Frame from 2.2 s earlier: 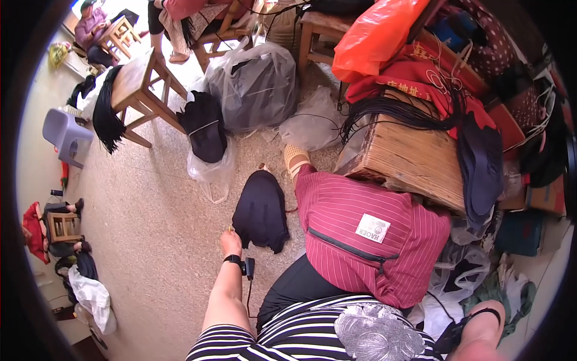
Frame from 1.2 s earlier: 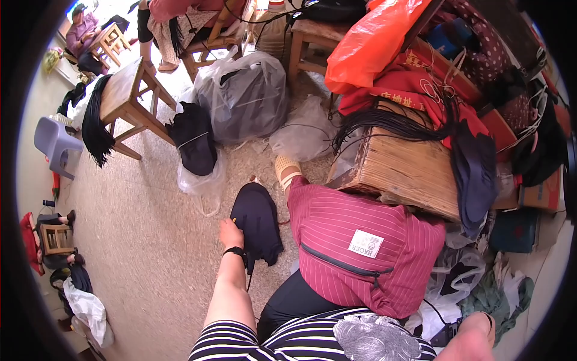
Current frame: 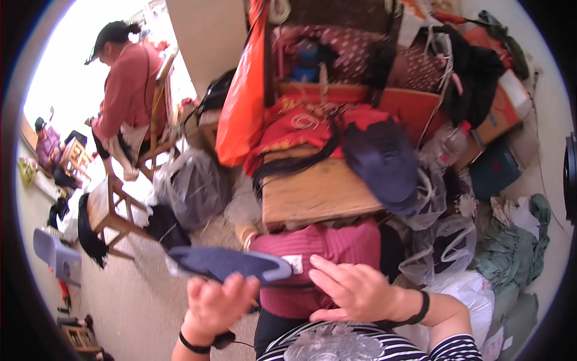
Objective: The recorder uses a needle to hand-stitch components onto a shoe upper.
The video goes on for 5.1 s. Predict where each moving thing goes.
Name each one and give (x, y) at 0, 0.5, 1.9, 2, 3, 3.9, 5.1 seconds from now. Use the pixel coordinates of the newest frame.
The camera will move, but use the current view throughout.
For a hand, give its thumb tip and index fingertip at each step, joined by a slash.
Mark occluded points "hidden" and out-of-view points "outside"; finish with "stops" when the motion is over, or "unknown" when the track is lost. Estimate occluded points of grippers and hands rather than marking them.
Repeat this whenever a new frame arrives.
navy knit shoe upper: (231, 264) (346, 269) (360, 266) stops
yellow lacing needle: (249, 265) (305, 221) (307, 247) (311, 250) (315, 246) stops
thin black cord: hidden hidden (336, 255) (337, 255) (325, 251) (324, 247) (325, 241)
left hand: (239, 289)/(251, 281) (306, 216)/(313, 207) (322, 245)/(323, 229) (323, 247)/(325, 233) (308, 247)/(315, 247) stops
right hand: (320, 305)/(318, 276) (365, 295)/(366, 305) (348, 259)/(341, 259) (351, 258)/(345, 257) (333, 260)/(333, 254) (328, 246)/(333, 250) (327, 244)/(326, 243)

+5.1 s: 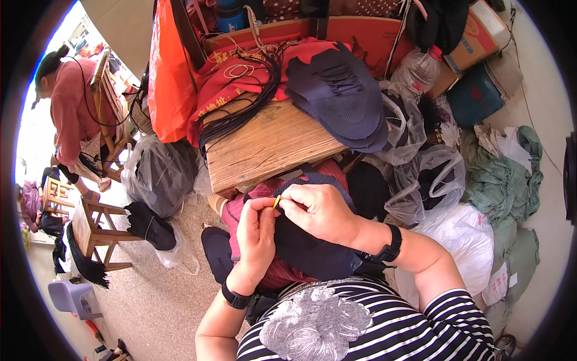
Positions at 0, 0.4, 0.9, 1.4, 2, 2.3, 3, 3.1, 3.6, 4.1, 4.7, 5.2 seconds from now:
navy knit shoe upper: (312, 236) (312, 236) (312, 236) (312, 236) (312, 236) (312, 236) (317, 226) (317, 225) (334, 226) (342, 223) stops
yellow lacing needle: (277, 202) (278, 200) (285, 214) (276, 232) (289, 240) (269, 227) (273, 228) (280, 230) (300, 216) (310, 210) (304, 210) (329, 204)
thin black cord: (282, 200) (283, 203) (296, 201) (294, 223) (287, 234) (284, 240) (268, 250) hidden hidden hidden hidden hidden
left hand: (270, 209)/(273, 204) (273, 210)/(270, 201) (278, 219)/(271, 206) (282, 238)/(279, 227) (283, 248)/(282, 238) (280, 241)/(281, 225) (262, 231)/(270, 223) (267, 233)/(276, 223) (282, 227)/(285, 221) (298, 216)/(302, 210) (312, 216)/(306, 202) (313, 221)/(304, 200)
right hand: (284, 203)/(285, 202) (282, 203)/(280, 203) (294, 192)/(294, 189) (304, 209)/(305, 206) (294, 246)/(299, 247) (290, 230)/(286, 246) (314, 202)/(328, 169) (318, 204)/(333, 172) (333, 220)/(341, 183) (313, 239)/(324, 188) (325, 208)/(328, 201) (330, 209)/(342, 210)

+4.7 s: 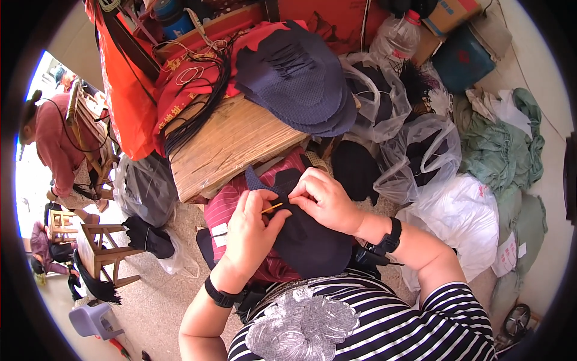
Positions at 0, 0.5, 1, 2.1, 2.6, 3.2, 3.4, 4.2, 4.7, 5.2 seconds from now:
yellow lacing needle: (272, 208) (299, 197) (284, 204) (318, 191) (295, 208) (280, 205) (281, 205) (282, 204) (305, 190) (309, 183)
left hand: (282, 213)/(272, 199) (284, 217)/(270, 197) (285, 220)/(270, 197) (285, 218)/(284, 192) (282, 221)/(281, 212) (266, 220)/(263, 217) (266, 218)/(263, 217) (293, 215)/(278, 203) (294, 218)/(279, 202) (295, 217)/(272, 190)
right hand: (294, 202)/(296, 195) (300, 204)/(316, 202) (289, 211)/(302, 198) (322, 190)/(309, 193) (306, 203)/(295, 198) (308, 197)/(297, 186) (306, 199)/(294, 186) (301, 198)/(301, 190) (320, 184)/(319, 180) (320, 173)/(301, 183)

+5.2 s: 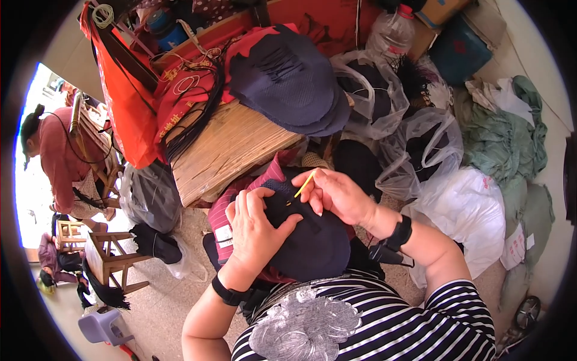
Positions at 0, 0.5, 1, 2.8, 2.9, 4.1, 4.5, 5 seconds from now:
navy knit shoe upper: (305, 226) (307, 225) (301, 226) (297, 224) (296, 225) (296, 226) (288, 227) (293, 227)
yellow lacing needle: (306, 183) (313, 179) (320, 163) (461, 112) (461, 112) (301, 217) (290, 216) (301, 210)
thin black cord: (290, 201) (294, 200) (300, 191) (376, 169) (376, 169) (288, 205) (281, 206) (288, 203)
left hand: (294, 217)/(270, 192) (295, 217)/(274, 193) (291, 223)/(266, 196) (295, 227)/(263, 191) (295, 227)/(263, 191) (280, 232)/(266, 224) (285, 233)/(268, 222) (292, 226)/(275, 216)
right hand: (316, 172)/(298, 183) (304, 176)/(315, 198) (319, 158)/(308, 169) (459, 115)/(458, 113) (459, 116)/(458, 113) (317, 212)/(312, 208) (307, 219)/(306, 213) (314, 209)/(311, 206)

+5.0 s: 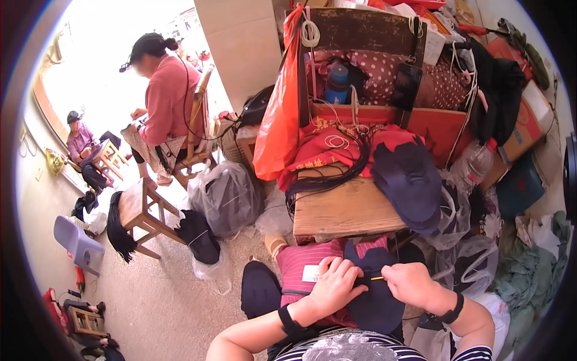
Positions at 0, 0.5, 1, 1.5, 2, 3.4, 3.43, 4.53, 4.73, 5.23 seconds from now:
yellow lacing needle: (379, 278) (376, 279) (360, 286) (342, 293) hidden (360, 289) (362, 289) (372, 287) (374, 286) (390, 278)
thin black cord: (371, 270) (370, 272) (363, 276) (356, 281) (302, 269) (336, 274) (328, 267) (344, 268) (334, 261) (340, 264)
left hand: (365, 288)/(359, 275) (364, 288)/(359, 277) (358, 289)/(357, 287) (344, 300)/(340, 289) (246, 252)/(248, 254) (345, 292)/(341, 286) (347, 291)/(342, 286) (357, 292)/(355, 288) (363, 292)/(362, 288) (364, 301)/(362, 287)
right hand: (387, 281)/(388, 278) (382, 281)/(388, 278) (365, 295)/(381, 277) (364, 296)/(381, 280) (361, 298)/(380, 277) (389, 275)/(394, 262) (389, 276)/(394, 263) (388, 286)/(391, 276) (385, 286)/(385, 281) (396, 274)/(393, 278)

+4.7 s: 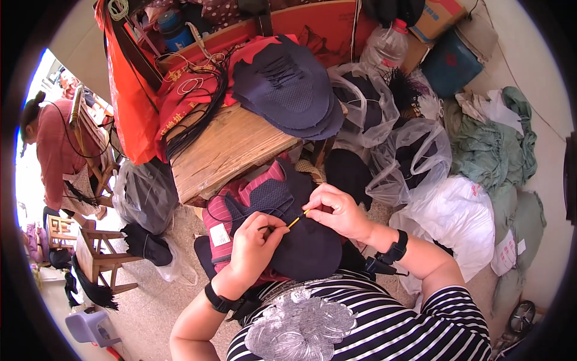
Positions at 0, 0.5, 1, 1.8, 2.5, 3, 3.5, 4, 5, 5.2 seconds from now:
yellow lacing needle: (296, 220) (310, 205) (324, 187) (318, 205) (313, 222) (290, 230) (299, 229) (270, 255) hidden hidden
thin black cord: (236, 212) (242, 213) (296, 215) (341, 184) (294, 200) (291, 212) (288, 224) (285, 235) (261, 240) (255, 241)
left hand: (285, 232)/(281, 228) (292, 241)/(280, 227) (290, 242)/(279, 229) (280, 264)/(283, 238) (284, 265)/(291, 239) (289, 261)/(286, 237) (290, 249)/(282, 249) (266, 269)/(256, 273) (194, 259)/(194, 271) (177, 250)/(179, 262)
right hand: (309, 214)/(307, 209) (314, 198)/(314, 203) (320, 183)/(325, 200) (406, 133)/(402, 127) (335, 218)/(327, 213) (302, 232)/(308, 223) (307, 237)/(316, 219) (303, 247)/(310, 224) (308, 234)/(311, 204) (309, 235)/(307, 204)

